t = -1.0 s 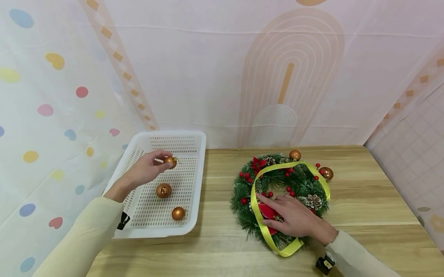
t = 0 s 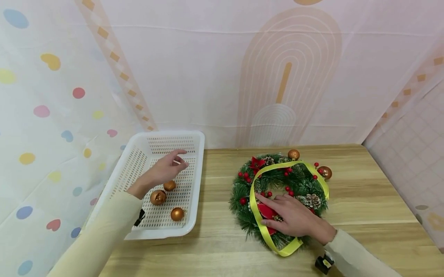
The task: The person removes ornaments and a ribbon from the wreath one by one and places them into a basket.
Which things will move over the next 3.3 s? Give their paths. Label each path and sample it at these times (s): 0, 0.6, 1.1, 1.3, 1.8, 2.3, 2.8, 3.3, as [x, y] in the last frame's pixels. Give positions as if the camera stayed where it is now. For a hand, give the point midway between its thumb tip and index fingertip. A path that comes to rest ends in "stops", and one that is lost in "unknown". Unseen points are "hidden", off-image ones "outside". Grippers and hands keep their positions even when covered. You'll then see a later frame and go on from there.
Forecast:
left hand: [179, 158] [196, 151] [197, 149] [201, 144] unknown
right hand: [247, 207] [247, 207] [247, 208] [248, 207] [246, 205] [242, 189] [236, 182] [235, 185]

